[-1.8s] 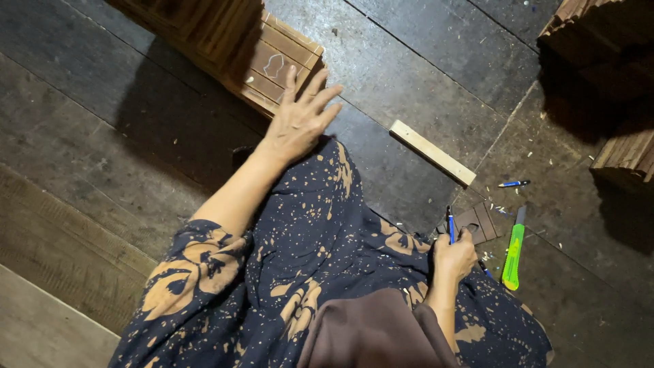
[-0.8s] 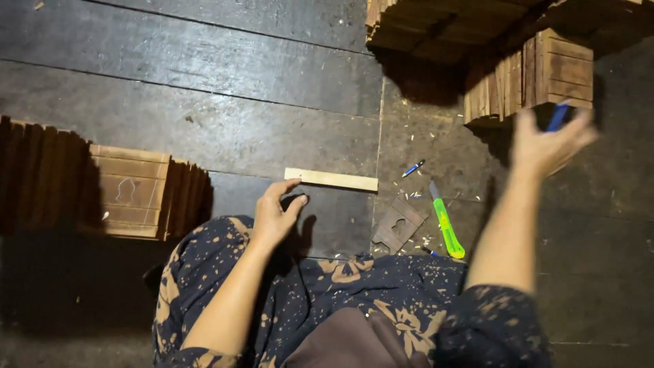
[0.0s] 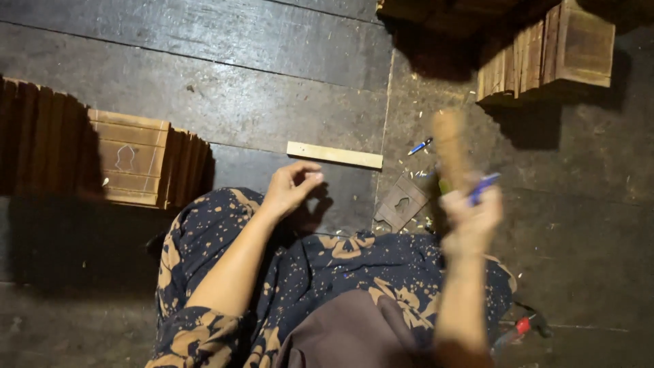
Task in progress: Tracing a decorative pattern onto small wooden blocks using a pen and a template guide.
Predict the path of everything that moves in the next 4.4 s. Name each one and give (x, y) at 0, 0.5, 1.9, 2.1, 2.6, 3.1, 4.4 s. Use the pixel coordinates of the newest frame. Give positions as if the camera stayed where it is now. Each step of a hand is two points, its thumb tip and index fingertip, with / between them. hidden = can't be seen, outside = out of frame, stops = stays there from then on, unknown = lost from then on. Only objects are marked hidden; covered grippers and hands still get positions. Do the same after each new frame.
blue pencil with black end: (482, 187) (355, 220) (396, 206) (361, 194) (368, 206) (362, 206) (376, 233)
dark brown template with cutout: (401, 203) (401, 203) (378, 200) (349, 196) stops
grooved reddish-brown wooden block: (451, 151) (346, 201) (344, 192) stops
left hand: (322, 178)/(320, 168) (325, 193)/(326, 180) (323, 187)/(323, 172) (323, 189)/(321, 181) (325, 196)/(328, 176) (326, 198)/(328, 175) (342, 218)/(343, 181)
right hand: (444, 188)/(467, 179) (325, 237)/(364, 214) (362, 217)/(398, 196) (334, 212)/(368, 184) (347, 221)/(368, 201) (343, 220)/(365, 195) (363, 223)/(363, 222)

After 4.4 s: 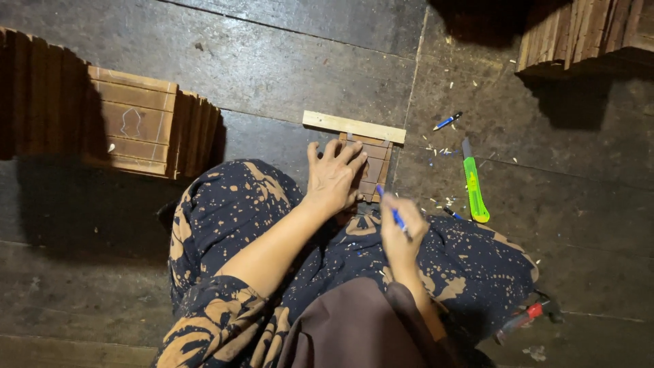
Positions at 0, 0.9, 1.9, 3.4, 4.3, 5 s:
blue pencil with black end: (394, 214) (394, 226) (334, 191) (339, 247) (357, 233) (358, 233)
left hand: (358, 195)/(362, 156) (357, 196)/(361, 157) (360, 137)/(369, 112) (358, 141)/(366, 114) (351, 180)/(340, 134) (349, 179)/(341, 137)
right hand: (381, 201)/(381, 201) (380, 218)/(380, 214) (349, 168)/(343, 172) (338, 233)/(329, 228) (350, 218)/(345, 211) (352, 219)/(348, 212)

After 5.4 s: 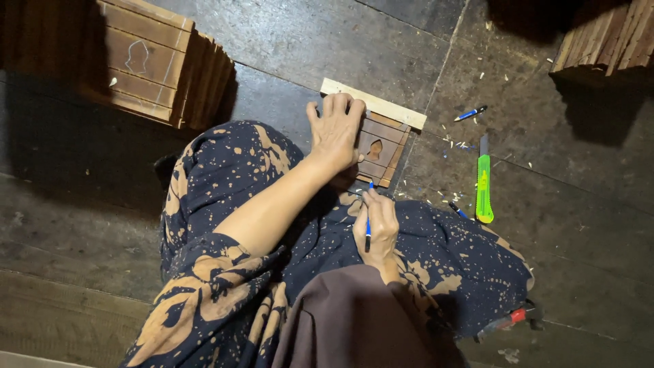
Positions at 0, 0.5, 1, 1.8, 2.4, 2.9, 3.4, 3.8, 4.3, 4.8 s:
blue pencil with black end: (369, 219) (367, 214) (394, 187) (387, 179) (393, 175) (393, 179) (404, 157) (379, 181) (372, 169) (375, 168)
left hand: (359, 159)/(360, 115) (359, 158)/(358, 115) (359, 159)/(360, 121) (360, 160)/(365, 125) (358, 160)/(364, 126) (359, 159)/(364, 126) (359, 159)/(364, 125) (359, 159)/(364, 126) (356, 157)/(363, 127) (358, 138)/(364, 129)
right hand: (367, 202)/(364, 195) (361, 194)/(357, 190) (385, 172)/(384, 169) (375, 160)/(373, 157) (377, 161)/(376, 157) (376, 169)/(374, 166) (381, 163)/(380, 159) (374, 171)/(371, 159) (368, 164)/(367, 159) (366, 161)/(363, 166)

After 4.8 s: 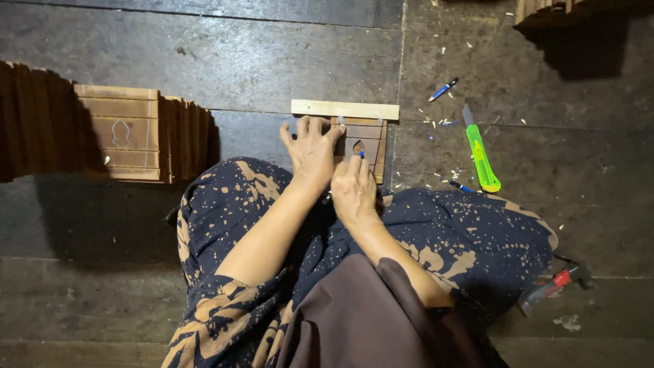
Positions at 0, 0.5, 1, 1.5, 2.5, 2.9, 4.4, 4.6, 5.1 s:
blue pencil with black end: (359, 169) (359, 171) (359, 142) (359, 115) (372, 126) (391, 124) (366, 178) (380, 185) (402, 173)
dark brown template with cutout: (359, 149) (359, 150) (359, 150) (361, 153) (358, 153) (357, 151) (357, 150) (366, 158) (421, 157)
left hand: (338, 145)/(340, 135) (337, 145)/(339, 136) (336, 154)/(338, 134) (338, 162)/(339, 137) (335, 161)/(340, 134) (334, 164)/(339, 133) (336, 158)/(338, 135) (331, 148)/(332, 126) (385, 179)/(349, 130)
right hand: (348, 164)/(347, 170) (348, 167)/(347, 175) (345, 164)/(346, 172) (355, 131)/(358, 136) (363, 139)/(361, 144) (367, 120)/(369, 112) (348, 187)/(353, 154) (364, 193)/(366, 168) (397, 182)/(413, 174)

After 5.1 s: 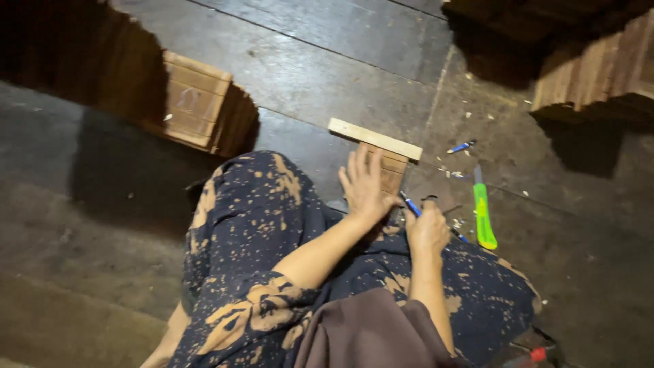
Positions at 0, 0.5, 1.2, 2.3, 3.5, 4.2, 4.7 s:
blue pencil with black end: (412, 206) (411, 205) (410, 204) (411, 203) (262, 85) (476, 88) outside
grooved reddish-brown wooden block: (379, 174) (344, 154) (193, 93) (190, 99) stops
left hand: (399, 205)/(380, 152) (356, 190)/(350, 124) (233, 101)/(217, 60) (197, 125)/(138, 110) (149, 131)/(177, 121) (269, 145)/(239, 128) (349, 145)/(343, 131)
right hand: (405, 213)/(421, 210) (405, 210)/(423, 205) (406, 206)/(422, 203) (408, 208)/(424, 203) (242, 86)/(246, 108) (395, 100)/(393, 117) (630, 83)/outside

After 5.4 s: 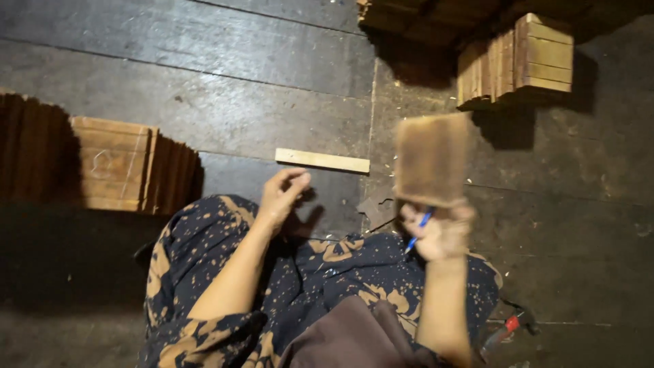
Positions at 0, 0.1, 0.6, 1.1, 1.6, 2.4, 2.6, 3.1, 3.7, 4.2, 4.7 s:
blue pencil with black end: (419, 231) (393, 248) (347, 224) (364, 220) (402, 199) (356, 197) (344, 195) (353, 215) (390, 221) (372, 195) (364, 241)
dark brown template with cutout: (381, 208) (381, 208) (381, 208) (381, 208) (386, 201) (330, 200) stops
grooved yellowish-brown wooden block: (431, 159) (386, 177) (330, 203) (332, 196) (329, 198) (321, 197) stops
left hand: (308, 177)/(304, 170) (314, 181)/(319, 175) (310, 193)/(311, 184) (326, 214)/(317, 173) (323, 227)/(332, 191) (309, 194)/(303, 169) (311, 197)/(307, 177) (316, 204)/(314, 179) (331, 217)/(325, 180) stops
right hand: (464, 197)/(435, 187) (401, 211)/(396, 208) (325, 238)/(349, 215) (338, 226)/(363, 211) (371, 204)/(407, 193) (327, 219)/(362, 184) (317, 214)/(351, 185) (335, 226)/(355, 208) (390, 203)/(376, 203) (366, 188)/(367, 183) (350, 233)/(351, 232)

